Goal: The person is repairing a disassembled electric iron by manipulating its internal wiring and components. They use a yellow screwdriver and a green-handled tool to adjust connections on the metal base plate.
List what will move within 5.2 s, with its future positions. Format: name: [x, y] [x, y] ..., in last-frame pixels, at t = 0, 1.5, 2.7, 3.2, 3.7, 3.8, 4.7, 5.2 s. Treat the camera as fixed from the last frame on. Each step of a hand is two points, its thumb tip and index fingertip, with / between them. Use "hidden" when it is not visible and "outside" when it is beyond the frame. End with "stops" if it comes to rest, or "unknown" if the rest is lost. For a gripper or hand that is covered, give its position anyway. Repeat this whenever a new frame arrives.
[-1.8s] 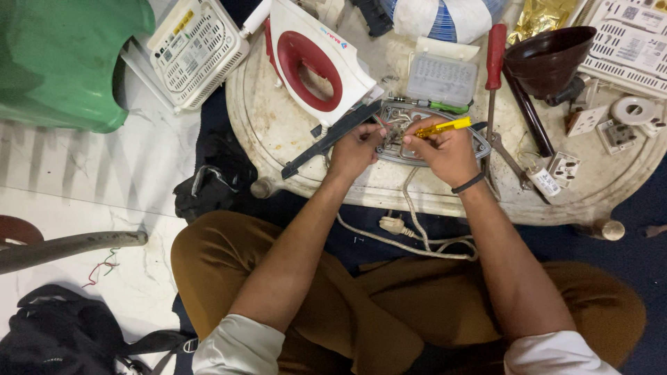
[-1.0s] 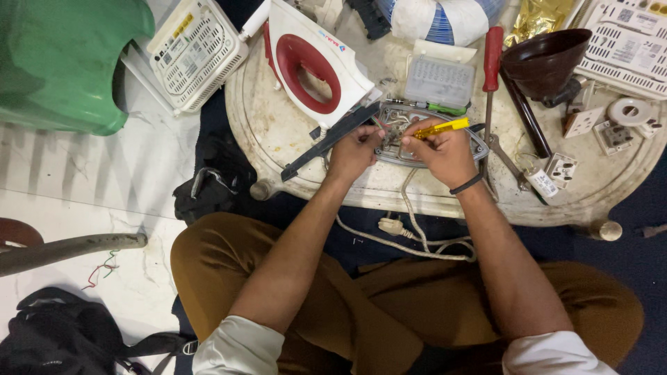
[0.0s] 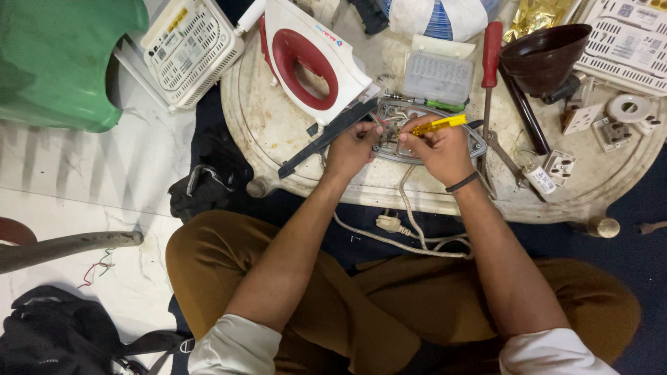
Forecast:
yellow screwdriver: [430, 126] [430, 125] [441, 122] [433, 123] [423, 119] [424, 118] [411, 120] [407, 116]
left hand: [380, 129]/[381, 131] [380, 129]/[381, 131] [380, 129]/[381, 131] [381, 128]/[383, 130] [403, 128]/[394, 126] [407, 127]/[408, 107] [404, 131]/[408, 112] [401, 127]/[403, 113]
right hand: [403, 138]/[405, 132] [403, 138]/[405, 132] [418, 132]/[421, 122] [412, 133]/[415, 121] [407, 130]/[414, 106] [408, 132]/[414, 94] [398, 125]/[414, 102] [397, 123]/[402, 109]

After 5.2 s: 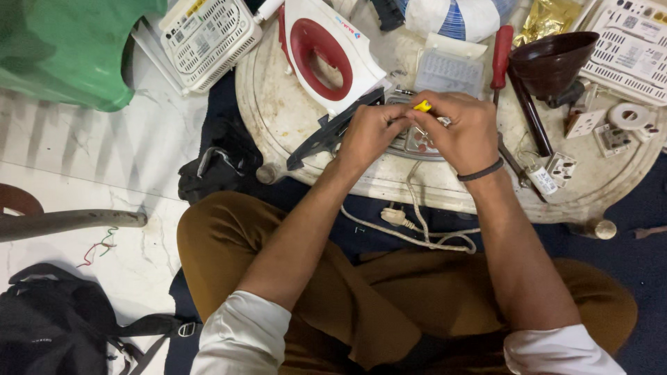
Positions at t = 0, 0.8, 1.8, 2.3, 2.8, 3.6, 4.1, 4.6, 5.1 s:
yellow screwdriver: [420, 108] [423, 108] [423, 109] hidden hidden hidden [409, 118] hidden hidden
left hand: [411, 122]/[413, 109] [417, 128]/[411, 107] [413, 134]/[403, 121] [409, 137]/[399, 123] stops
right hand: [410, 115]/[415, 101] [414, 102]/[428, 96] [423, 86]/[417, 94] [451, 83]/[434, 116] [417, 92]/[421, 125] [421, 86]/[413, 114] [413, 72]/[409, 103] [416, 73]/[415, 108] [412, 92]/[424, 123]

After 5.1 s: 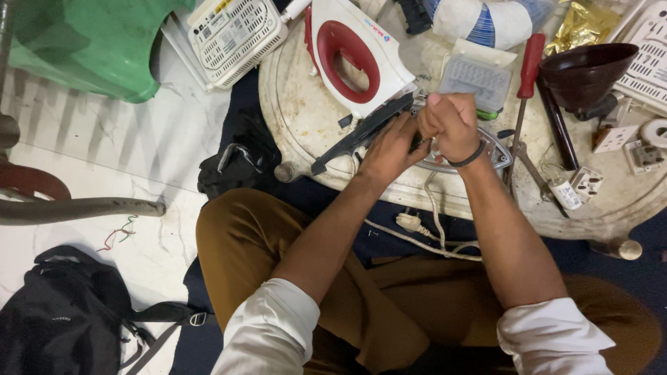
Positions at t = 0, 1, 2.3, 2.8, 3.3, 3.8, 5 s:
green-handled screwdriver: [483, 114] [483, 114] [483, 114] [479, 108] [477, 111] [501, 118] [520, 142]
right hand: [436, 97]/[446, 129] [429, 101]/[426, 132] [468, 108]/[465, 104] [461, 111]/[464, 104] [458, 113]/[460, 106] [463, 105]/[472, 91] [445, 106]/[464, 87]

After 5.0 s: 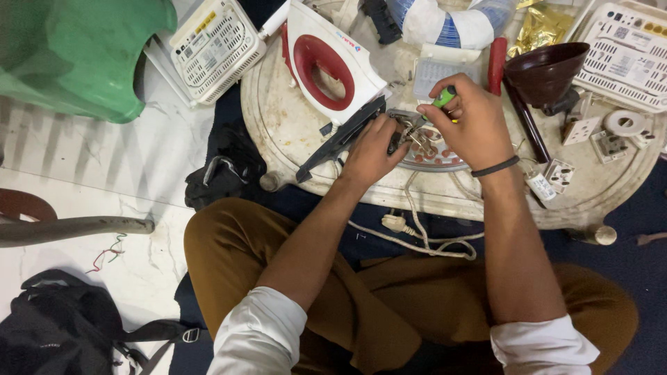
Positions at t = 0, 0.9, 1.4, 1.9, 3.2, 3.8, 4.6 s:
green-handled screwdriver: [437, 105] [428, 105] [428, 103] [427, 102] [399, 92] hidden hidden
right hand: [420, 109]/[437, 90] [414, 111]/[432, 92] [418, 109]/[432, 90] [422, 109]/[430, 84] [394, 99]/[391, 90] [384, 98]/[377, 110] [411, 82]/[400, 100]

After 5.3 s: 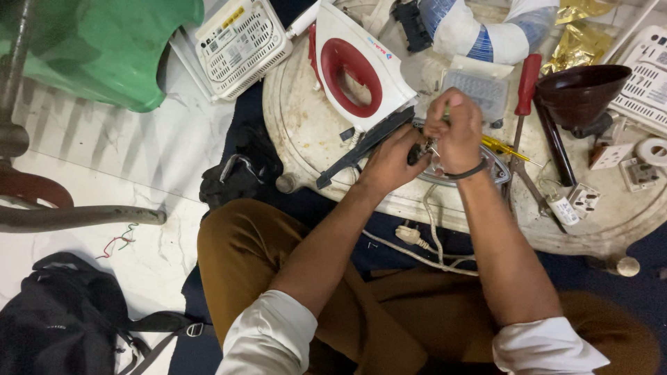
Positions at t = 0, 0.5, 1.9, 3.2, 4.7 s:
green-handled screwdriver: [445, 118] [452, 115] [439, 132] [490, 109] [488, 109]
left hand: [427, 159]/[423, 140] [430, 157]/[421, 141] [427, 158]/[420, 141] [437, 160]/[437, 145] [434, 150]/[432, 148]
right hand: [457, 95]/[441, 119] [470, 91]/[453, 105] [449, 122]/[437, 108] [543, 80]/[527, 75] [540, 79]/[527, 76]

